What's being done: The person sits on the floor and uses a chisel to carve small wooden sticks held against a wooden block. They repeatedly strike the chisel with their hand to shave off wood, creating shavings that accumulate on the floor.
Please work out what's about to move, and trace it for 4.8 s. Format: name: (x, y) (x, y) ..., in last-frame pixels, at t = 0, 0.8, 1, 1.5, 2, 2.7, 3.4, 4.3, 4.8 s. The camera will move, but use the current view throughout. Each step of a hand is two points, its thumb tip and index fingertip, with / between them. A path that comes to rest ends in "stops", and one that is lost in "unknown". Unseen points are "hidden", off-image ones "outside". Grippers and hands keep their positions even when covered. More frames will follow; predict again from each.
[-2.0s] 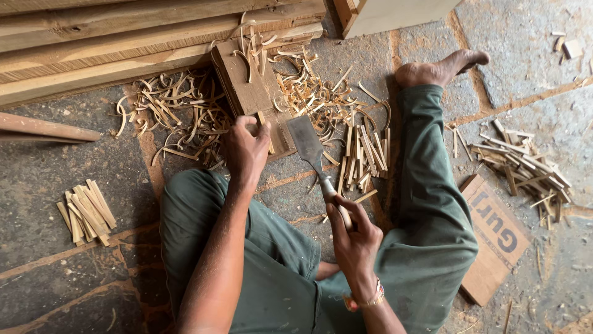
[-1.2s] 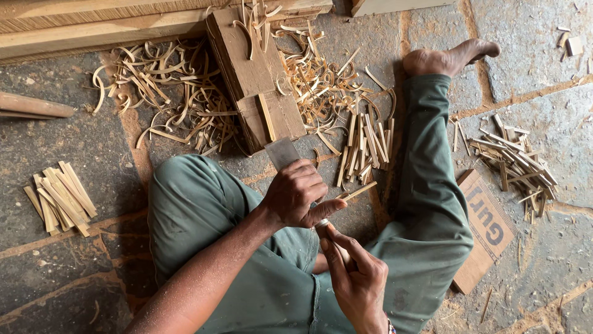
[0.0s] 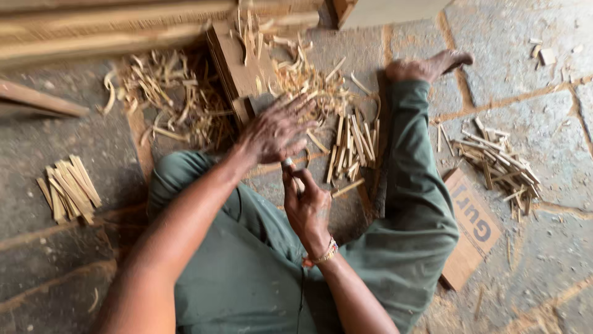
wide chisel with wooden handle: (280, 145) (313, 147) (304, 148) (309, 151) (299, 187) (297, 189) (279, 146) (298, 184) (295, 177)
left hand: (308, 142)/(319, 117) (266, 121)/(255, 122) (260, 122)/(254, 126) (257, 112)/(248, 119) (324, 194)/(306, 186) (323, 205)/(317, 182) (307, 145)/(315, 122) (321, 187)/(315, 182) (317, 177)/(317, 160)
right hand: (289, 175)/(289, 174) (319, 178)/(321, 170) (314, 179)/(316, 170) (318, 183)/(322, 174) (313, 230)/(316, 216) (309, 232)/(309, 228) (287, 178)/(289, 177) (309, 225)/(310, 221) (307, 207)/(308, 202)

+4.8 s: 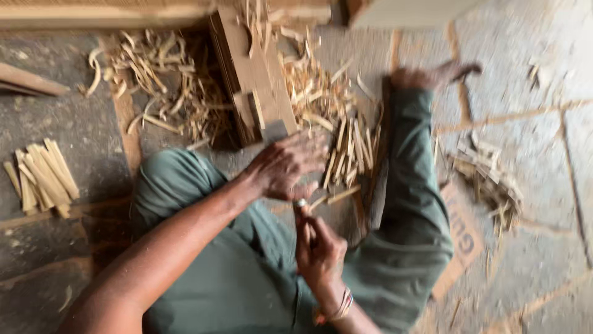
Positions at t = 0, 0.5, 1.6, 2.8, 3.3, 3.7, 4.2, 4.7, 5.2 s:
wide chisel with wooden handle: (293, 181) (285, 149) (284, 148) (310, 156) (309, 161) (303, 188) (295, 189) (291, 194) (280, 151)
left hand: (315, 182)/(316, 164) (316, 155)/(313, 143) (314, 154)/(316, 137) (262, 118)/(255, 125) (260, 114)/(253, 121) (324, 197)/(310, 177) (329, 202)/(298, 193) (314, 204)/(321, 179) (306, 154)/(304, 136)
right hand: (304, 213)/(305, 209) (294, 184)/(296, 180) (291, 184)/(292, 188) (319, 192)/(320, 183) (322, 203)/(325, 193) (318, 233)/(322, 221) (313, 236)/(315, 222) (302, 238)/(303, 240) (291, 185)/(291, 183)

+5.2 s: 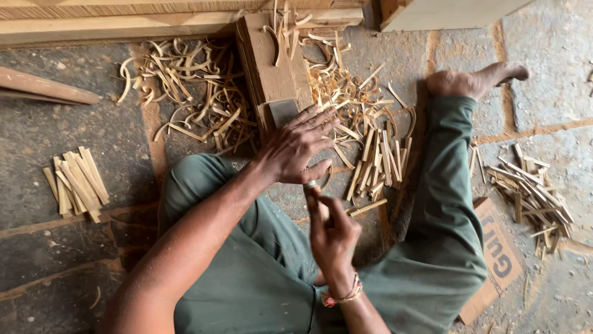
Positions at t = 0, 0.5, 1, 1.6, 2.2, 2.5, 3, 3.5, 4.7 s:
wide chisel with wooden handle: (303, 162) (319, 204) (313, 182) (324, 192) (318, 191) (304, 161) (332, 161) (327, 169) (327, 172)
left hand: (330, 166)/(329, 146) (349, 214)/(321, 211) (336, 178)/(328, 171) (355, 214)/(326, 202) (342, 196)/(345, 179) (331, 177)/(342, 162) (299, 140)/(294, 136) (280, 125)/(275, 130) (274, 126)/(272, 127)
right hand: (313, 200)/(314, 198) (337, 252)/(339, 237) (320, 227)/(320, 226) (341, 242)/(345, 228) (333, 236)/(333, 234) (314, 199)/(316, 200) (342, 204)/(342, 195) (333, 206)/(337, 197) (327, 208)/(336, 196)

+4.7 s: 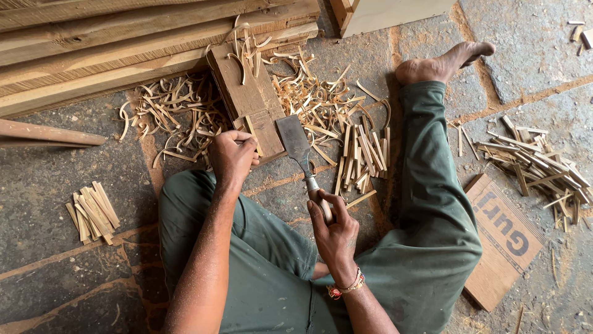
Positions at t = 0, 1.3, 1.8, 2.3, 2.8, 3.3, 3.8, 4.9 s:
wide chisel with wooden handle: (307, 171) (296, 204) (283, 168) (289, 163) (296, 204) (293, 200) (277, 163) (293, 162)
small flat wooden stick: (254, 135) (235, 130) (235, 130) (235, 130) (235, 130) (235, 130) hidden (240, 172)
left hand: (254, 138)/(254, 139) (327, 217)/(319, 198) (305, 173)/(311, 158) (309, 169)/(311, 137) (325, 210)/(316, 198) (322, 204)/(323, 181) (299, 146)/(303, 126) (237, 178)/(234, 169)
right hand: (311, 204)/(320, 192) (314, 249)/(313, 245) (291, 203)/(291, 204) (308, 196)/(306, 186) (318, 251)/(320, 236) (309, 244)/(307, 237) (293, 200)/(295, 195) (304, 188)/(304, 183)

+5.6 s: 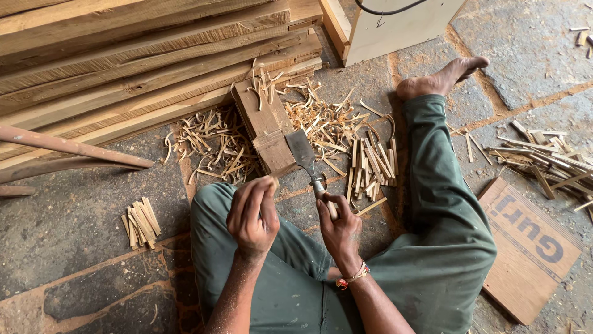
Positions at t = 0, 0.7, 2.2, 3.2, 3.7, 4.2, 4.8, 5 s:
wide chisel with wooden handle: (311, 173) (314, 177) (315, 179) (317, 179) (307, 203) (308, 206) (290, 176) (293, 175)
small flat wooden stick: (274, 184) (271, 154) (270, 155) (266, 148) stops
left hand: (268, 185)/(267, 179) (270, 152)/(269, 154) (268, 152)/(269, 156) (304, 157)/(303, 157) (334, 201)/(315, 206) (332, 206)/(331, 193) (311, 172)/(321, 151) (316, 172)/(317, 159)
right hand: (321, 203)/(324, 200) (321, 205)/(326, 201) (321, 206)/(328, 199) (327, 209)/(332, 198) (329, 241)/(330, 224) (321, 235)/(321, 231) (300, 202)/(301, 202) (309, 203)/(308, 196)

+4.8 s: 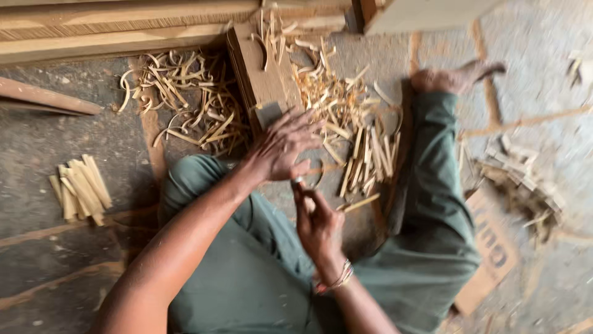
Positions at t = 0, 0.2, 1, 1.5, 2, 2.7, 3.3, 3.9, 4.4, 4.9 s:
wide chisel with wooden handle: (288, 160) (293, 160) (308, 190) (297, 160) (318, 176) (304, 191) (290, 158) (318, 172) (310, 174) (310, 174)
small flat wooden stick: (268, 123) (268, 123) (268, 123) (268, 123) (268, 123) (268, 123) (264, 122) (261, 122) (226, 142) (291, 187)
left hand: (311, 158)/(325, 135) (319, 161)/(320, 143) (332, 199)/(327, 189) (320, 159)/(324, 139) (343, 193)/(337, 169) (328, 192)/(331, 172) (320, 151)/(321, 125) (263, 131)/(259, 132) (222, 150)/(230, 146) (286, 188)/(288, 175)
right hand: (299, 194)/(300, 194) (310, 199)/(311, 190) (322, 234)/(324, 232) (309, 194)/(311, 195) (335, 218)/(336, 205) (321, 231)/(320, 230) (305, 193)/(305, 192) (330, 210)/(331, 201) (322, 209)/(325, 199) (316, 206)/(323, 195)

